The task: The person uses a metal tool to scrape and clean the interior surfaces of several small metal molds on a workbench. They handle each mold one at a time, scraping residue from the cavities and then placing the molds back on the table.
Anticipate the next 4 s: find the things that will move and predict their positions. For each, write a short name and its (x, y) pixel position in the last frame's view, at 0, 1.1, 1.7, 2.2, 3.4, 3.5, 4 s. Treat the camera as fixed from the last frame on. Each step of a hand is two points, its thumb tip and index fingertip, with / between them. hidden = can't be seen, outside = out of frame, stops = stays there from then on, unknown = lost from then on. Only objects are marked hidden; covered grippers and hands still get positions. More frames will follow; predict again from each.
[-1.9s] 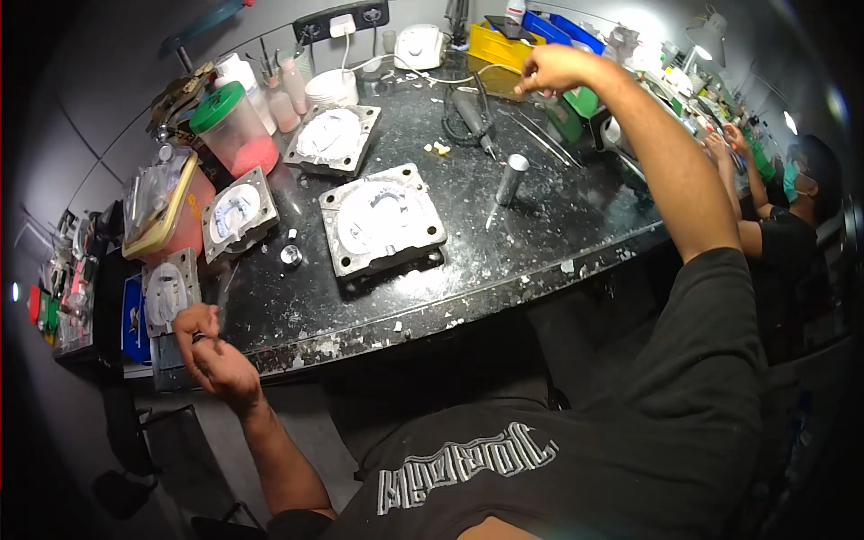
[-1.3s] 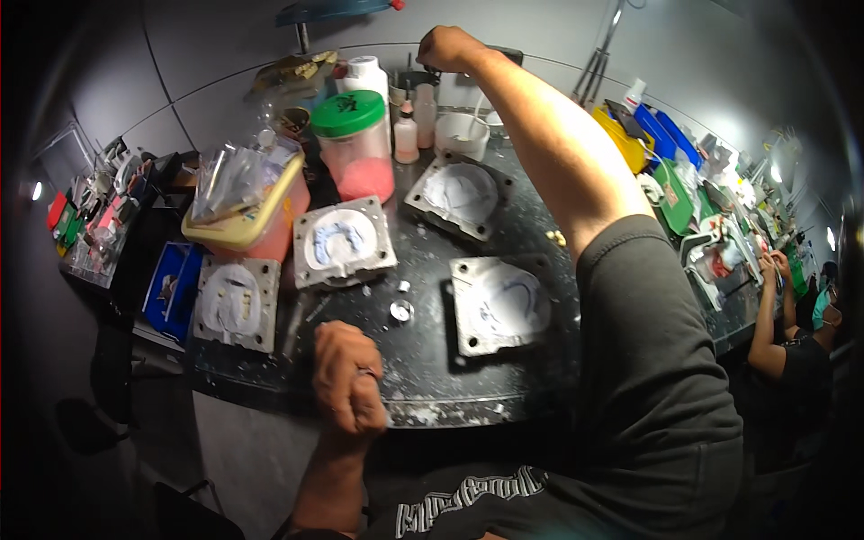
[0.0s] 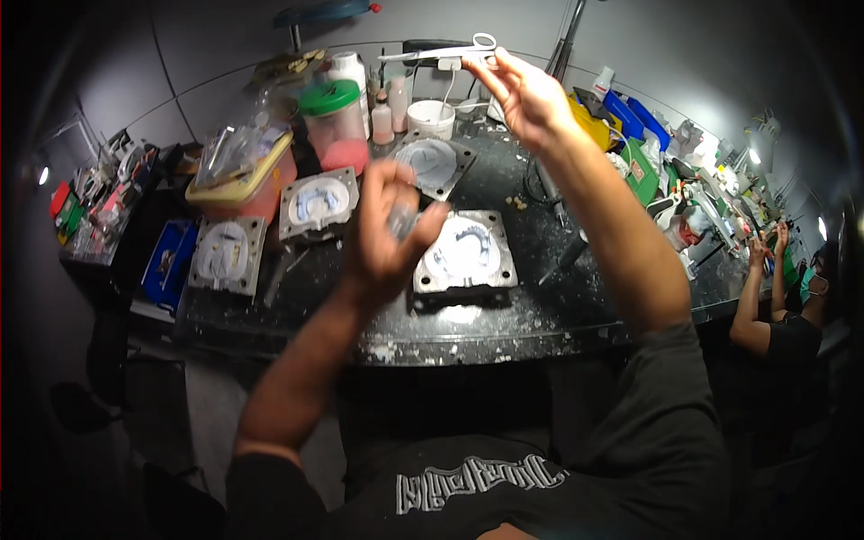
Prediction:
metal scissors: (443, 53) (452, 182) (447, 192) (447, 196) (454, 196) (454, 199) (447, 201)
small aluminium tube: (402, 219) (384, 159) (402, 150) (401, 158) (404, 160) (406, 161) (396, 163)
left hand: (439, 204)/(413, 190) (378, 147)/(393, 159) (384, 154)/(397, 139) (387, 156)/(396, 147) (413, 169)/(416, 153) (412, 170)/(414, 155) (399, 184)/(399, 164)
right hand: (501, 47)/(489, 58) (431, 232)/(463, 195) (438, 248)/(472, 224) (449, 247)/(486, 234) (451, 261)/(486, 229) (450, 262)/(488, 231) (454, 253)/(496, 236)

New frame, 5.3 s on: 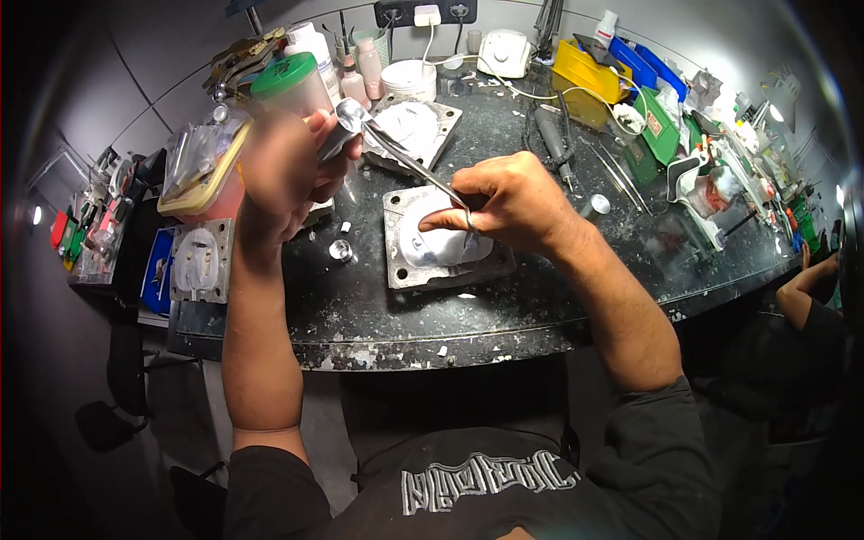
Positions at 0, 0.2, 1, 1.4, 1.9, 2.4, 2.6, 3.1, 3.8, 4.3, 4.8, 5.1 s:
metal scissors: (416, 166) (419, 170) (430, 169) (442, 155) (439, 151) (442, 156) (437, 156) (442, 152) (434, 156) stops
small aluminium tube: (339, 132) (346, 135) (343, 153) (373, 119) (370, 118) (393, 137) (373, 146) (374, 120) (368, 123) (371, 134) (389, 138) (388, 138)
left hand: (313, 108)/(354, 146) (325, 111)/(367, 150) (331, 111)/(350, 174) (388, 141)/(383, 108) (367, 128)/(384, 117) (376, 132)/(397, 153) (355, 122)/(392, 156) (395, 133)/(389, 103) (340, 109)/(375, 138) (344, 109)/(393, 137) (375, 132)/(397, 137) (374, 135)/(394, 130)
right hand: (429, 235)/(475, 205) (421, 268)/(459, 205) (428, 239)/(484, 207) (425, 241)/(464, 201) (428, 228)/(470, 202) (424, 248)/(462, 198) (428, 240)/(466, 199) (422, 236)/(459, 196) (422, 228)/(478, 208) (420, 244)/(457, 207) (428, 259)/(456, 196) (429, 250)/(467, 199)

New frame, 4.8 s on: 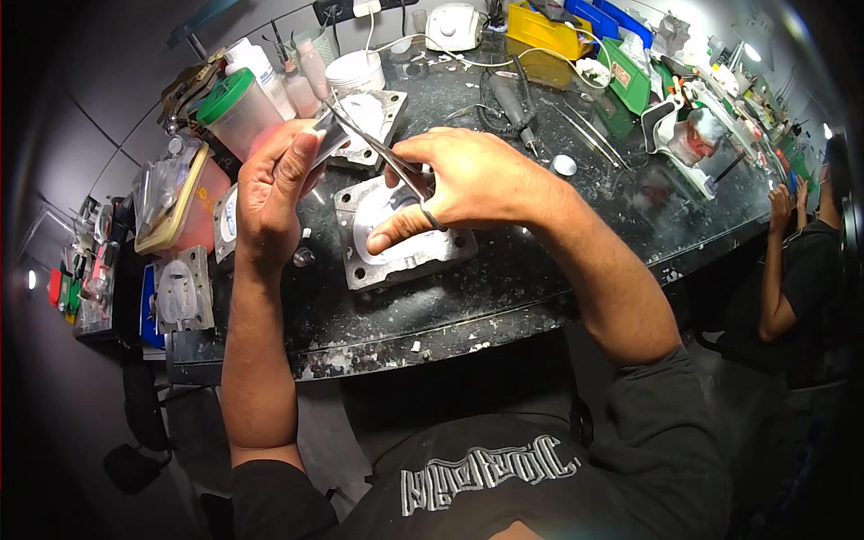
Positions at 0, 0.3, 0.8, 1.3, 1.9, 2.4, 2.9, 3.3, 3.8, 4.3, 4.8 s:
metal scissors: (379, 150) (379, 147) (396, 131) (403, 124) (399, 129) (395, 136) (392, 145) (386, 147) stops
small aluminium tube: (321, 138) (320, 138) (317, 136) (275, 158) (277, 159) (295, 149) (327, 132) (324, 137) (296, 145) (294, 121) (306, 132)
left hand: (302, 135)/(333, 134) (302, 139)/(328, 128) (285, 127)/(328, 113) (256, 145)/(285, 159) (268, 134)/(286, 169) (271, 131)/(296, 126) (306, 139)/(326, 115) (306, 141)/(326, 120) (266, 128)/(317, 126) (311, 131)/(305, 97) (318, 145)/(318, 114)
right hand: (378, 255)/(409, 182) (381, 245)/(420, 183) (370, 221)/(415, 156) (373, 211)/(415, 145) (373, 218)/(407, 147) (377, 225)/(408, 154) (381, 240)/(392, 159) (382, 240)/(400, 167) (389, 219)/(433, 179) (376, 243)/(410, 174) (371, 237)/(413, 178)

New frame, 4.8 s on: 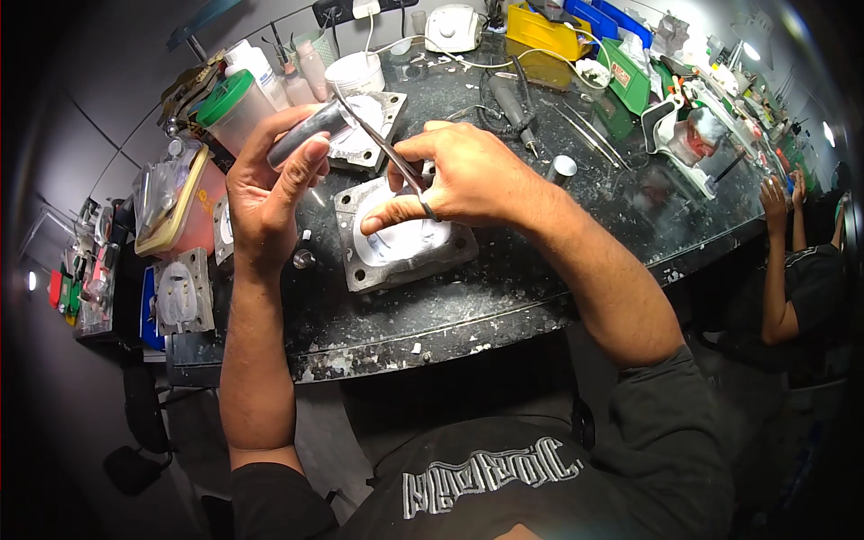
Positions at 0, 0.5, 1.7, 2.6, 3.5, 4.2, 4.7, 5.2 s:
small aluminium tube: (306, 134) (289, 133) (285, 138) (289, 126) (296, 125) (287, 119) (298, 129) (297, 127)
left hand: (318, 147)/(318, 115) (260, 132)/(291, 121) (297, 140)/(310, 123) (309, 140)/(299, 106) (275, 131)/(297, 122) (303, 135)/(288, 100) (316, 139)/(305, 104) (272, 121)/(298, 122)
right hand: (371, 238)/(414, 180) (372, 228)/(427, 190) (368, 231)/(421, 190) (363, 258)/(410, 193) (368, 226)/(421, 186) (364, 246)/(403, 187) (358, 234)/(409, 181) (357, 215)/(410, 194)

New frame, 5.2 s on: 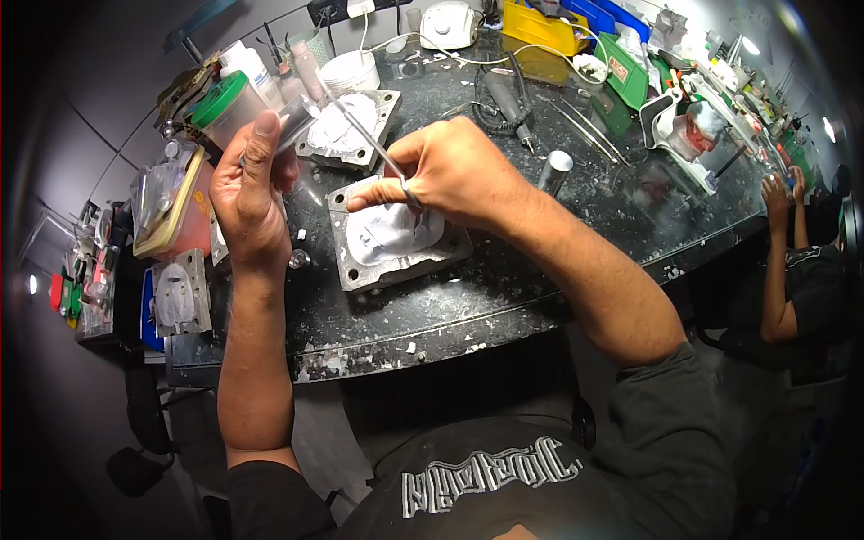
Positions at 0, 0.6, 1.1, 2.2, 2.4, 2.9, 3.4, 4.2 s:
metal scissors: (370, 139) (366, 154) (361, 144) (397, 111) (398, 113) (408, 111) (444, 115) (456, 118)
small aluminium tube: (288, 127) (291, 134) (283, 131) (262, 129) (254, 134) (267, 129) (260, 140) (271, 158)
left hand: (262, 122)/(289, 122) (293, 137)/(298, 114) (282, 138)/(291, 115) (246, 127)/(277, 123) (244, 131)/(267, 132) (250, 131)/(281, 114) (228, 125)/(267, 134) (267, 137)/(288, 151)
right hand: (349, 214)/(403, 192) (349, 261)/(384, 190) (353, 242)/(400, 186) (353, 179)/(399, 173) (362, 184)/(397, 171) (355, 178)/(394, 135) (420, 164)/(476, 151) (474, 168)/(520, 133)

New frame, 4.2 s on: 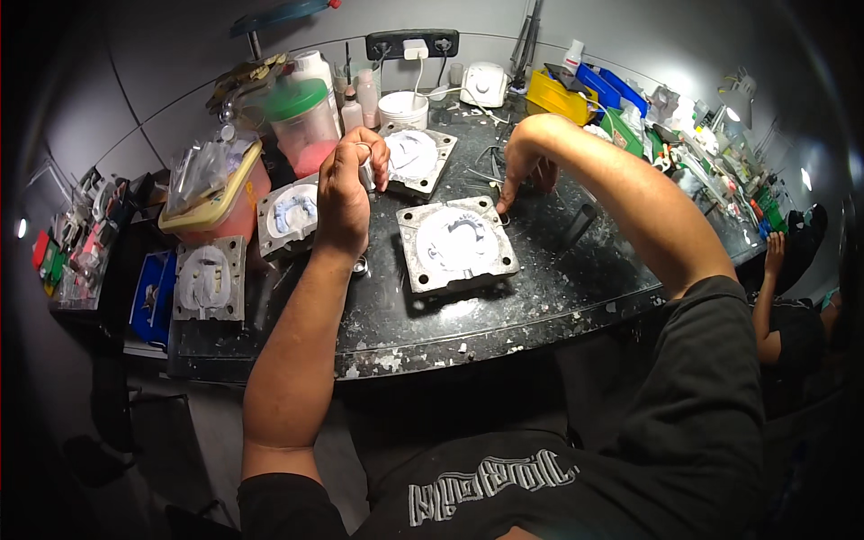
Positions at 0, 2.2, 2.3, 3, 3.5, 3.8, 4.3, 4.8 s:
metal scissors: (491, 167) (492, 181) (493, 179) (516, 136) (410, 173) (399, 173) (440, 153) (457, 171)
small aluminium tube: (365, 165) (363, 176) (365, 178) (363, 175) (372, 170) (343, 171) (367, 173) (371, 169)
left hand: (368, 146)/(380, 163) (355, 145)/(370, 169) (361, 146)/(374, 171) (364, 141)/(372, 174) (384, 144)/(393, 167) (359, 142)/(371, 161) (347, 133)/(375, 158) (368, 140)/(383, 165)
right hand: (505, 211)/(539, 187) (492, 199)/(518, 178) (489, 196)/(514, 178) (497, 111)/(510, 121) (415, 180)/(417, 162) (435, 202)/(433, 166) (437, 185)/(441, 169) (436, 233)/(461, 198)

